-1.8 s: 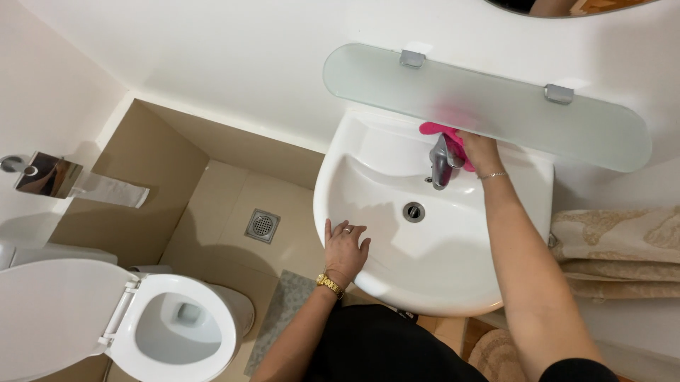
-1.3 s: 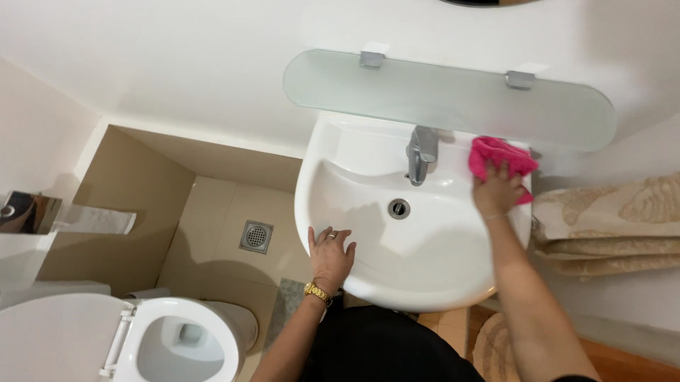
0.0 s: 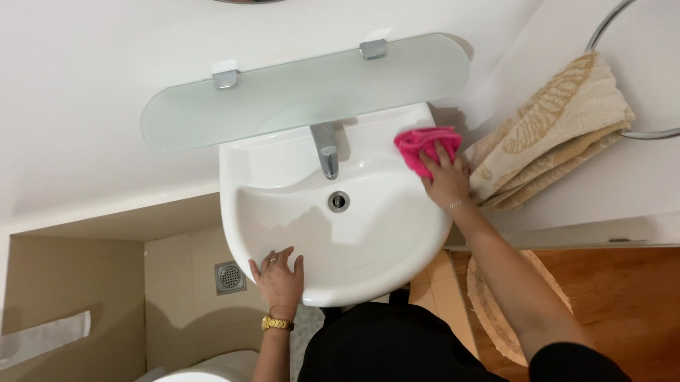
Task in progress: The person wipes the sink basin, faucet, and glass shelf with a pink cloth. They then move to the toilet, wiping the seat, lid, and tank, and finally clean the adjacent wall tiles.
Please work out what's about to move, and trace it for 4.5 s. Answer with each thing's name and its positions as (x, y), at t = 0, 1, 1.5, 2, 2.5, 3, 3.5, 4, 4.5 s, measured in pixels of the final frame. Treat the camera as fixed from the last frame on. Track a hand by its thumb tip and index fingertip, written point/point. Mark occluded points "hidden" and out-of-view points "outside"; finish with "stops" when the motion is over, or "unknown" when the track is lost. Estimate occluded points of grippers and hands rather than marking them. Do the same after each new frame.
pink cloth: (427, 146) (424, 196) (410, 200) (436, 214) (417, 213) (416, 205) (426, 220) (426, 161) (413, 169)
beige patterned hand towel: (547, 133) (547, 133) (529, 131) (462, 128) (470, 119) (541, 143) (545, 132) stops
left hand: (300, 258)/(292, 251) (360, 244)/(354, 225) (539, 164)/(508, 116) (450, 135)/(450, 95) (456, 112)/(457, 73) (498, 227)/(517, 198) (409, 236)/(405, 208) (331, 265)/(318, 249) (333, 266)/(321, 255)
right hand: (422, 175)/(420, 151) (412, 215)/(412, 200) (403, 223)/(410, 209) (404, 225)/(406, 211) (407, 224)/(410, 210) (405, 228)/(406, 213) (410, 246)/(412, 232) (419, 177)/(428, 152) (416, 193)/(402, 184)

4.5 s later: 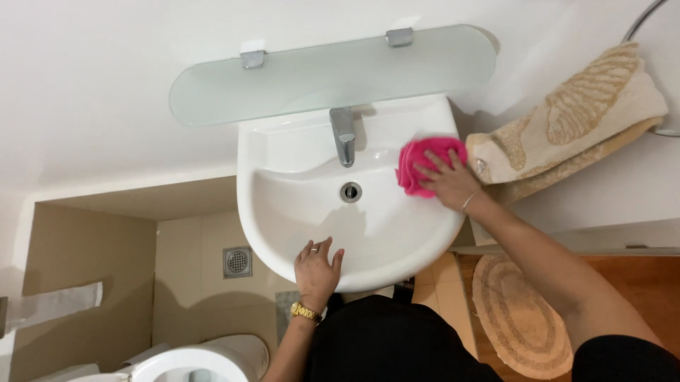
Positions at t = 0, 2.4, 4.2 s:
pink cloth: (428, 162) outside hidden
left hand: (342, 251)/(330, 239) (389, 268)/(386, 256) (320, 293)/(315, 268)
right hand: (429, 186)/(417, 176) outside unknown

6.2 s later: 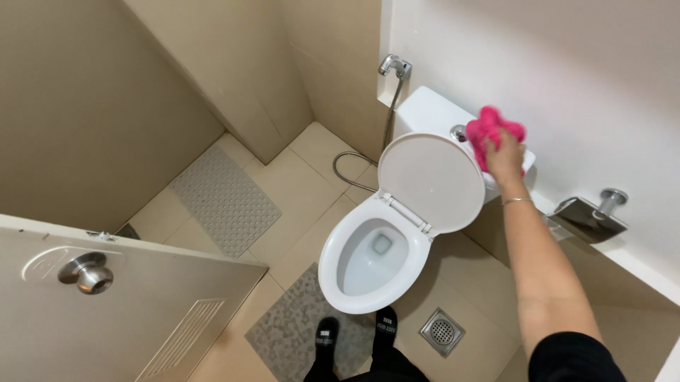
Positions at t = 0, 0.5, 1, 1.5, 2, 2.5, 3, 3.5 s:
pink cloth: (492, 133) (399, 232) (352, 290) (346, 316) (350, 304) (341, 252) (409, 74) (418, 83)
white toilet lid: (430, 183) (384, 213) (378, 252) stops
right hand: (484, 137)/(492, 128) (393, 251)/(396, 230) (344, 311)/(343, 289) (343, 328)/(342, 316) (356, 316)/(359, 300) (354, 254)/(362, 248) (411, 117)/(427, 94) (403, 90)/(430, 90)

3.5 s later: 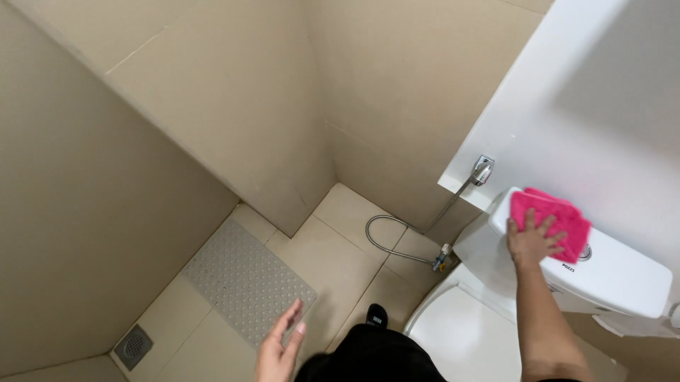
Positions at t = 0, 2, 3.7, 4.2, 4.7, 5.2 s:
pink cloth: (550, 221) (558, 225) stops
chrome bidet sprayer: (480, 173) (480, 173) (473, 210) (454, 228) (460, 205) (478, 182)
left hand: (305, 325)/(301, 300) outside unknown
right hand: (511, 212)/(537, 206) (523, 223)/(539, 219) (477, 214)/(476, 208) (450, 230)/(455, 216) (522, 247)/(534, 237) (543, 231)/(573, 226)

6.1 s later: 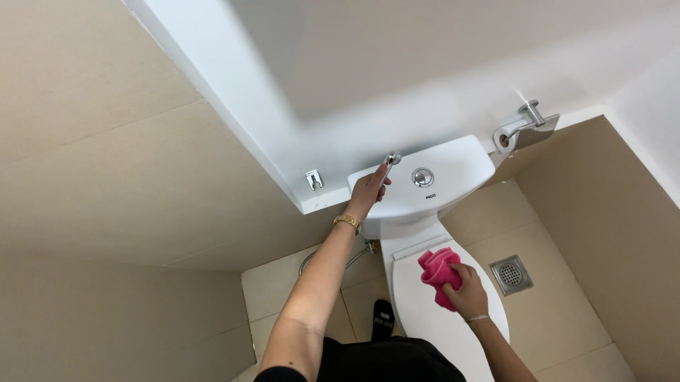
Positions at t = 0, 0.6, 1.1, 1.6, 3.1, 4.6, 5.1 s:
pink cloth: (441, 274) (435, 278) (436, 274) (433, 266) (437, 257) (395, 200) (394, 200)
chrome bidet sprayer: (387, 168) (381, 158) (379, 161) (390, 171) (362, 191) (306, 176) (303, 163)
left hand: (384, 164)/(388, 185) (376, 157)/(383, 178) (374, 161)/(383, 180) (385, 172)/(388, 190) (357, 194)/(363, 210) (319, 189)/(312, 184) (315, 176)/(306, 172)
right hand: (445, 284)/(449, 264) (441, 290)/(444, 271) (441, 285)/(445, 265) (438, 277)/(442, 258) (440, 267)/(446, 248) (397, 212)/(401, 195) (399, 215)/(402, 198)

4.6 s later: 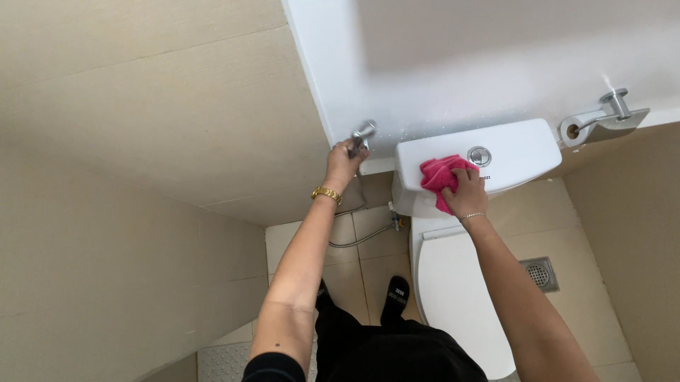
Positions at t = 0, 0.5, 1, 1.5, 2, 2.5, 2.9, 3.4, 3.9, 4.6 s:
pink cloth: (445, 178) (444, 179) (442, 179) (443, 179) (448, 186) (417, 164) (457, 175) (442, 140) (480, 131) (494, 153)
chrome bidet sprayer: (359, 138) (356, 125) (368, 126) stops
left hand: (369, 153)/(362, 148) (366, 140)/(357, 135) (371, 137)/(361, 130) (371, 141)/(365, 130) (334, 145)/(324, 124) outside outside outside outside outside
right hand: (446, 191)/(452, 174) (446, 194)/(452, 177) (444, 194)/(448, 177) (444, 193)/(449, 176) (446, 197)/(447, 180) (415, 180)/(413, 160) (438, 187)/(448, 170) (444, 145)/(443, 134) (461, 147)/(456, 128) (480, 173)/(477, 155)

